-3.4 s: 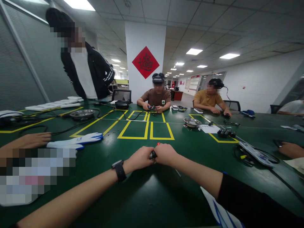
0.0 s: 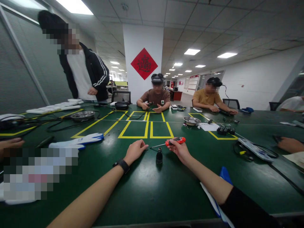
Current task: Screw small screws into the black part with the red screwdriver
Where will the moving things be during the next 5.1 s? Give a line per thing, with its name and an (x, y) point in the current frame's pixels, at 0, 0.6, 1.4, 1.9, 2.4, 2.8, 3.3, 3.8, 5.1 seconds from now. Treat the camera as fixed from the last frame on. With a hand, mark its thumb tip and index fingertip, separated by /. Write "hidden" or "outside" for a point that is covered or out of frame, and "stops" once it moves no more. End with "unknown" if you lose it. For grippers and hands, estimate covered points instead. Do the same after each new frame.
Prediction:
red and black screwdriver: (172, 142) (171, 143) (173, 142) (173, 139) (166, 153) stops
small black part: (159, 158) (159, 158) (159, 158) (159, 158) (159, 158) (159, 158) (159, 158) (159, 158) (157, 151)
left hand: (148, 146)/(144, 148) (149, 145)/(147, 148) (150, 152)/(150, 151) (148, 143)/(148, 145) (145, 139)/(148, 142) (152, 143)/(155, 148) (159, 155)/(158, 159) (160, 152)/(158, 148) (160, 160)/(157, 155)
right hand: (171, 141)/(172, 141) (171, 140)/(171, 141) (174, 139)/(174, 140) (173, 140)/(173, 137) (169, 154)/(163, 154) (167, 146)/(164, 143) (164, 154)/(160, 154) (165, 150)/(162, 150) (161, 157)/(161, 156)

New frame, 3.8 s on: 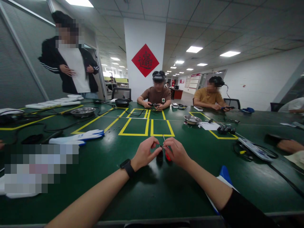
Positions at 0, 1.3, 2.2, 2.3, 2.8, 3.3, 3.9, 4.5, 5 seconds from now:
red and black screwdriver: (167, 153) (167, 153) (167, 153) (167, 153) (167, 153) (167, 153) (168, 152) (196, 126) (181, 140)
small black part: (160, 156) (158, 148) stops
left hand: (161, 149)/(159, 146) (161, 158)/(158, 152) (162, 157)/(159, 151) (162, 157)/(158, 151) (162, 156)/(159, 152) (161, 153)/(159, 152) (162, 158)/(162, 147) (163, 157)/(164, 150) (163, 156)/(161, 154)
right hand: (166, 148)/(163, 147) (162, 154)/(162, 154) (162, 155)/(162, 154) (162, 155)/(161, 154) (163, 154)/(163, 154) (171, 145)/(164, 146) (167, 147)/(162, 147) (185, 133)/(181, 132) (170, 145)/(165, 146)

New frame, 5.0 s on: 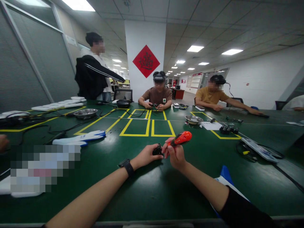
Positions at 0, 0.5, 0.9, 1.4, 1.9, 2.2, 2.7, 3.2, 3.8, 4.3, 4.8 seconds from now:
red and black screwdriver: (178, 141) (178, 141) (175, 132) (175, 132) (176, 134) (178, 133) (177, 134) (175, 132) (171, 134) (174, 133) (174, 134)
left hand: (163, 157)/(161, 154) (163, 155)/(161, 155) (163, 155)/(163, 153) (164, 157)/(165, 148) (164, 155)/(164, 151) (164, 156)/(166, 148) (165, 156)/(165, 151) (163, 148)/(162, 149) (164, 148)/(165, 144) (163, 148)/(163, 147) (163, 148)/(163, 147)
right hand: (169, 146)/(165, 146) (169, 146)/(166, 145) (167, 139)/(167, 135) (168, 138)/(168, 135) (168, 139)/(168, 136) (170, 138)/(170, 135) (170, 138)/(169, 136) (171, 137)/(167, 130) (165, 139)/(165, 130) (168, 139)/(169, 127) (169, 140)/(169, 129)

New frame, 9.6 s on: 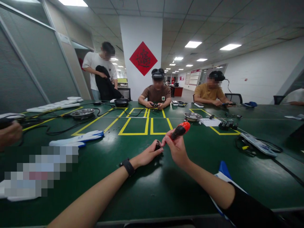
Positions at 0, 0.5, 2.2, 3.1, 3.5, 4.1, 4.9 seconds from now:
red and black screwdriver: (176, 133) (176, 134) (175, 136) (188, 132) (180, 135) (172, 137) (174, 136)
left hand: (163, 148)/(163, 146) (164, 149)/(163, 146) (164, 149)/(165, 145) (163, 154)/(162, 143) (148, 135)/(151, 136) (146, 137)/(147, 142) (148, 137)/(149, 144)
right hand: (168, 137)/(169, 134) (168, 137)/(169, 136) (165, 139)/(168, 137) (181, 132)/(182, 129) unknown

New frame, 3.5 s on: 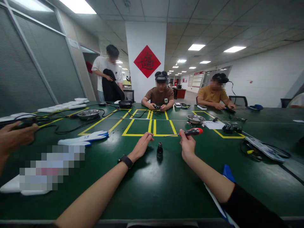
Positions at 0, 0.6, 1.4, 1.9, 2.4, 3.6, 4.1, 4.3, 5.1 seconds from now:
red and black screwdriver: (183, 137) (175, 140) (177, 138) (173, 138) (168, 155) stops
small black part: (160, 151) (160, 151) (160, 151) (160, 151) (160, 151) (160, 151) (160, 151) (160, 151) (157, 145)
small screw: hidden hidden hidden hidden hidden (159, 146) (161, 144) (167, 138) (161, 147)
left hand: (152, 137)/(155, 137) (150, 139)/(150, 144) (151, 139)/(152, 146) (148, 136)/(149, 142) (151, 137)/(151, 144) (159, 143)/(159, 150) (158, 141)/(159, 146) (164, 147)/(159, 140) (163, 154)/(161, 140)

